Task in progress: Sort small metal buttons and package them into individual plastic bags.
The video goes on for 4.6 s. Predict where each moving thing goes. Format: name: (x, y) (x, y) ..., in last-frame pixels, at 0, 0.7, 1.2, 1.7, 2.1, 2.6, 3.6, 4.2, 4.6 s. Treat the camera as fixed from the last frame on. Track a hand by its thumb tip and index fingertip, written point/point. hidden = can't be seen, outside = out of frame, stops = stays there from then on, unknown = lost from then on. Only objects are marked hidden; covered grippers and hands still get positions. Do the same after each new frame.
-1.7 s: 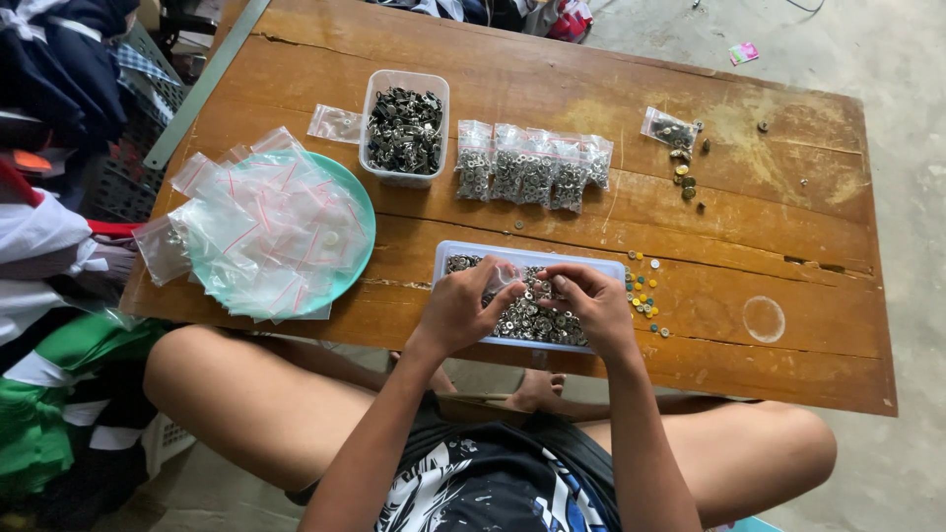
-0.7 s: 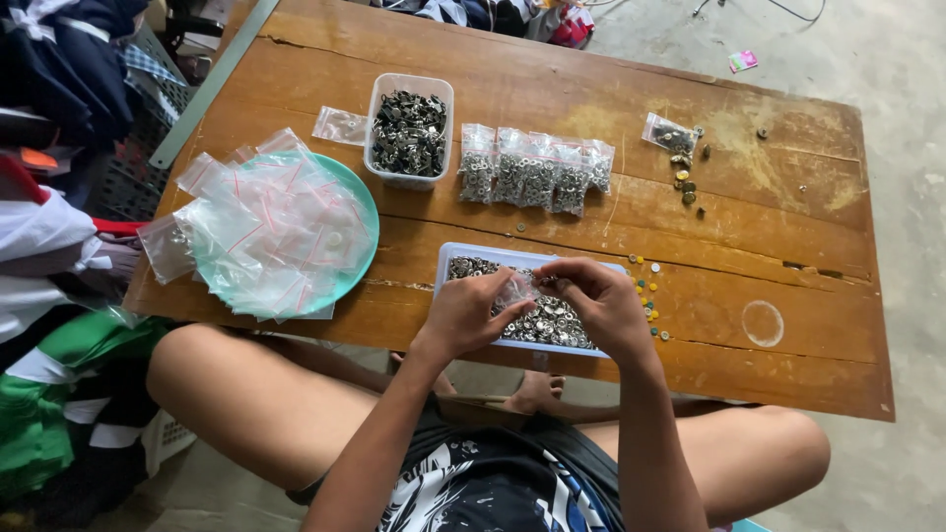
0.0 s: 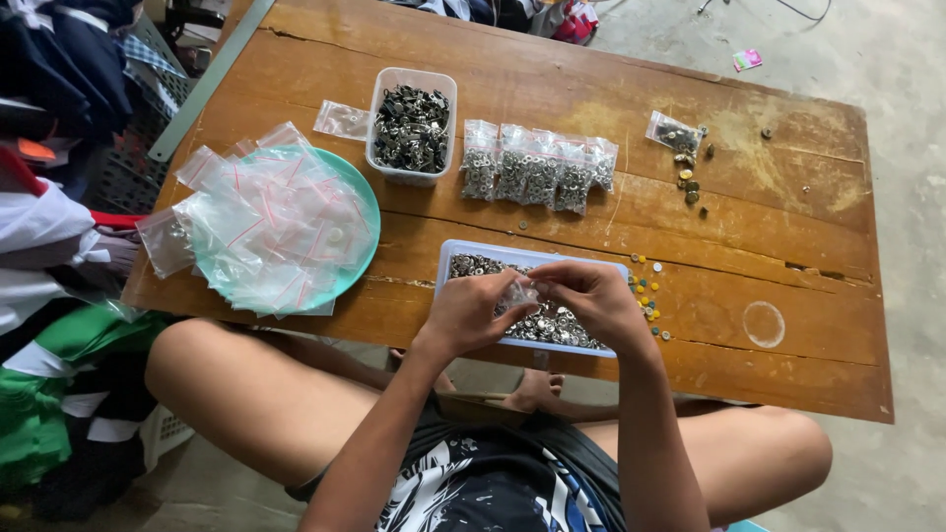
small clear zip bag: (517, 293) (507, 276) (510, 276) (512, 278) (513, 277) (513, 280) (514, 280) (516, 284) (517, 287)
left hand: (531, 313)/(523, 291) (521, 283)/(513, 276) (525, 284)/(517, 274) (527, 290)/(517, 274) (527, 288)/(517, 272) (528, 289)/(518, 274) (530, 294)/(522, 278) (529, 294)/(519, 279) (529, 299)/(515, 289)
right hand: (541, 287)/(529, 270) (563, 285)/(544, 272) (549, 305)/(542, 285) (567, 290)/(556, 266) (556, 294)/(553, 268) (568, 289)/(554, 271) (566, 295)/(554, 274) (564, 284)/(553, 268) (546, 290)/(515, 272)

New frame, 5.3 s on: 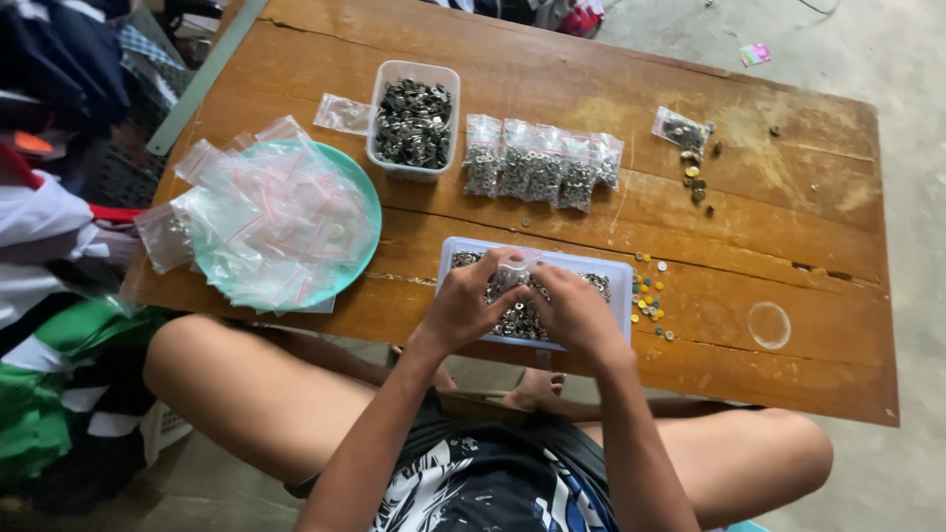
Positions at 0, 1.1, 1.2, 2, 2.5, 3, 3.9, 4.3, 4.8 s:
left hand: (528, 291)/(525, 256) (522, 275)/(519, 269) (524, 276)/(518, 267) (526, 278)/(522, 268) (529, 294)/(525, 271) (533, 302)/(533, 273) (527, 288)/(518, 253) (524, 279)/(509, 268) (528, 281)/(511, 269)
right hand: (527, 294)/(524, 276) (566, 279)/(562, 261) (566, 279)/(560, 263) (563, 282)/(560, 261) (558, 277)/(541, 259) (544, 280)/(534, 262) (557, 309)/(545, 289) (572, 295)/(552, 276) (565, 297)/(552, 274)

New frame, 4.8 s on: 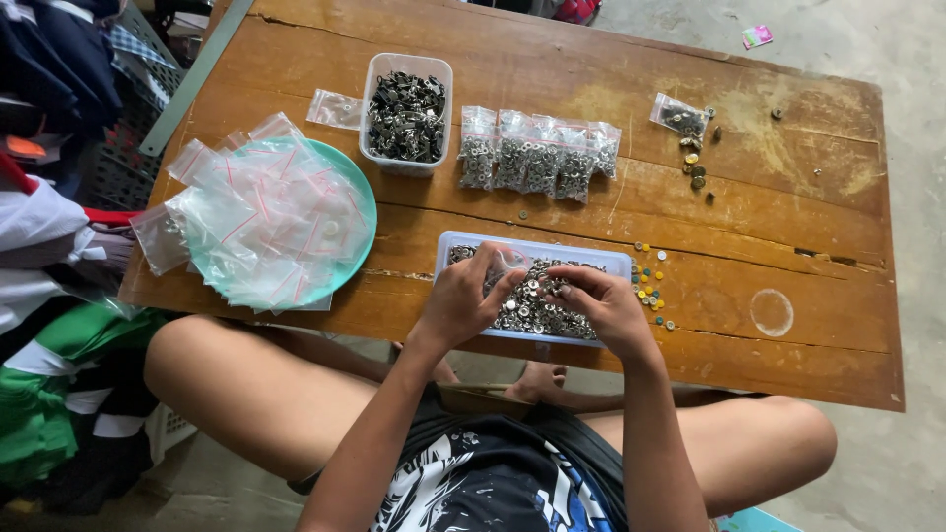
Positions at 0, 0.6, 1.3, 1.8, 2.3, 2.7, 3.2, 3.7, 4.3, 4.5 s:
small clear zip bag: (508, 265) (508, 265) (511, 270) (511, 272) (512, 272) (512, 274) (520, 283) (516, 280) (507, 263) (509, 265)
left hand: (524, 275)/(508, 264) (522, 273)/(510, 262) (527, 277)/(516, 262) (527, 283)/(519, 266) (527, 285)/(520, 268) (527, 287)/(520, 270) (534, 304)/(527, 280) (533, 298)/(526, 276) (519, 271)/(518, 258) (521, 273)/(519, 256)
right hand: (564, 290)/(550, 268) (565, 289)/(552, 264) (566, 280)/(552, 267) (557, 291)/(548, 265) (562, 281)/(558, 266) (559, 285)/(555, 271) (582, 288)/(560, 260) (557, 288)/(529, 257) (577, 284)/(562, 267) (596, 284)/(576, 272)

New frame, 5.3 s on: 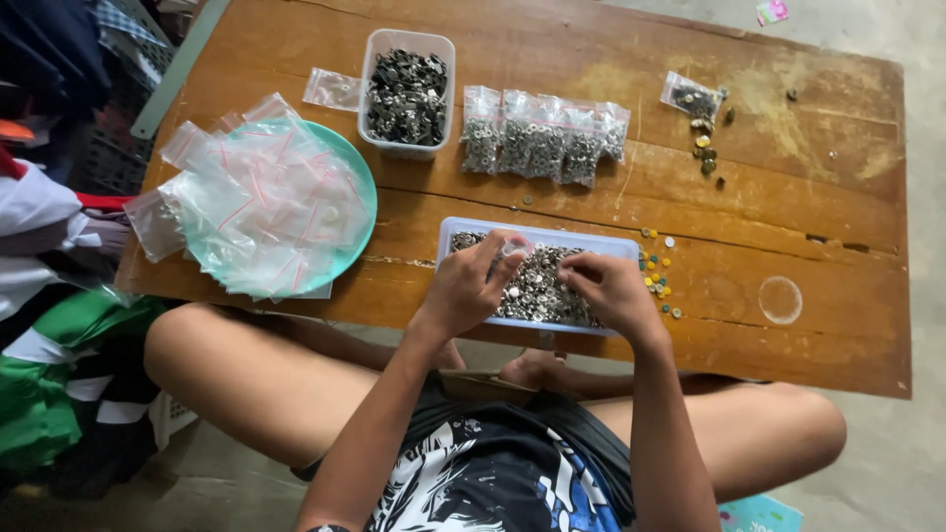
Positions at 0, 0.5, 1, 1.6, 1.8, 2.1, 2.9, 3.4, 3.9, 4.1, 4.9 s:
small clear zip bag: (511, 253) (511, 252) (514, 250) (520, 255) (518, 257) (522, 258) (527, 266) (527, 273) (525, 266) (518, 263) (520, 258)
left hand: (520, 258)/(521, 247) (521, 259)/(522, 246) (524, 257)/(523, 246) (529, 265)/(525, 248) (528, 263)/(524, 247) (529, 265)/(526, 248) (536, 281)/(531, 258) (536, 295)/(530, 267) (529, 282)/(517, 265) (532, 278)/(520, 254) (528, 273)/(524, 247)
right hand: (561, 278)/(556, 266) (596, 286)/(578, 271) (571, 295)/(565, 278) (567, 273)/(562, 262) (558, 280)/(556, 263) (565, 275)/(557, 253) (583, 259)/(568, 243) (555, 271)/(539, 252) (564, 269)/(556, 252) (557, 276)/(537, 266) (579, 299)/(572, 275)

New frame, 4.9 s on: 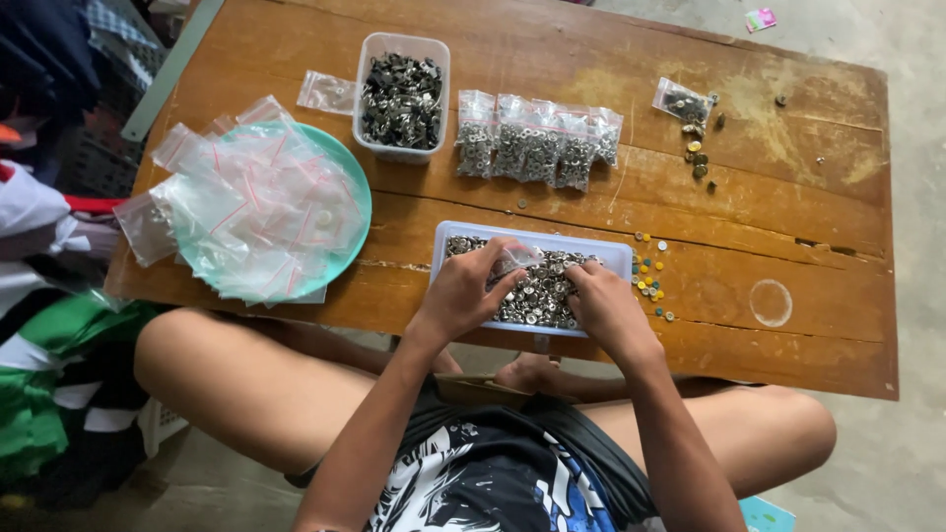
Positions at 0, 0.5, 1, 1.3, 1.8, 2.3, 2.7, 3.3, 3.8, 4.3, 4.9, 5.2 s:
small clear zip bag: (516, 260) (515, 262) (516, 264) (520, 266) (519, 275) (519, 277) (520, 269) (515, 265) (513, 265) (518, 274) (519, 278) (518, 284)
left hand: (524, 275)/(521, 249) (522, 276)/(522, 248) (522, 277)/(524, 249) (525, 281)/(526, 249) (532, 295)/(528, 269) (534, 297)/(530, 266) (527, 293)/(529, 249) (525, 289)/(531, 251) (531, 283)/(526, 262) (535, 298)/(527, 268) stops
right hand: (574, 301)/(567, 278) (564, 276)/(550, 259) (559, 272)/(551, 252) (554, 282)/(552, 258) (561, 275)/(544, 255) (537, 271)/(536, 253) (565, 260)/(559, 252) (574, 299)/(567, 276) (572, 271)/(561, 256) (570, 271)/(563, 247) (570, 272)/(557, 254) (552, 279)/(537, 259)

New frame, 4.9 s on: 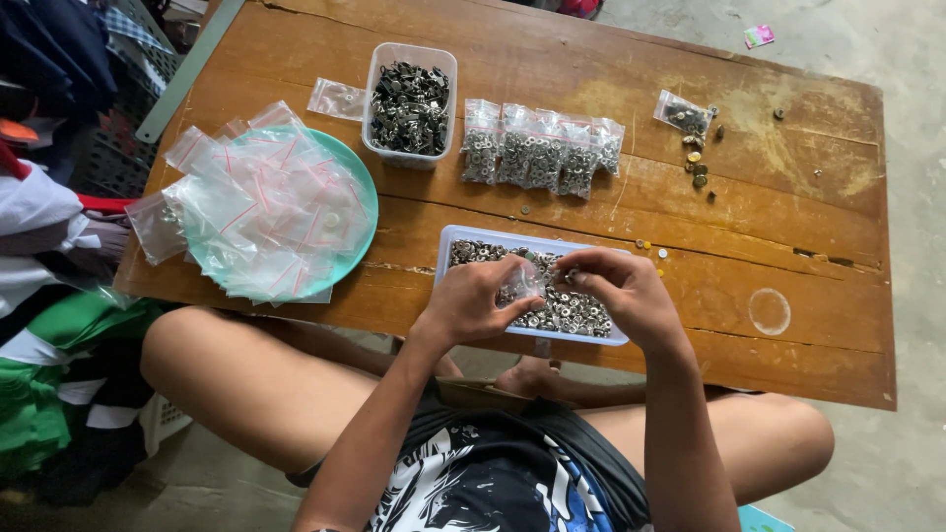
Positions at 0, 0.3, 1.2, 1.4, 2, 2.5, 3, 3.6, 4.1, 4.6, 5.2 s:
left hand: (538, 306)/(530, 276) (539, 307)/(531, 276) (541, 307)/(534, 278) (533, 285)/(526, 272) (535, 282)/(525, 265) (535, 282)/(526, 268) (529, 275)/(523, 261) (529, 277)/(523, 263) (531, 279)/(524, 264) (532, 278)/(524, 262) (535, 299)/(527, 274)
right hand: (572, 277)/(560, 259) (555, 284)/(540, 263) (569, 270)/(564, 253) (571, 271)/(564, 257) (595, 297)/(583, 281) (534, 306)/(545, 297) (538, 291)/(527, 265) (544, 292)/(539, 278) (554, 281)/(548, 267) (559, 280)/(557, 261) (568, 280)/(556, 260)

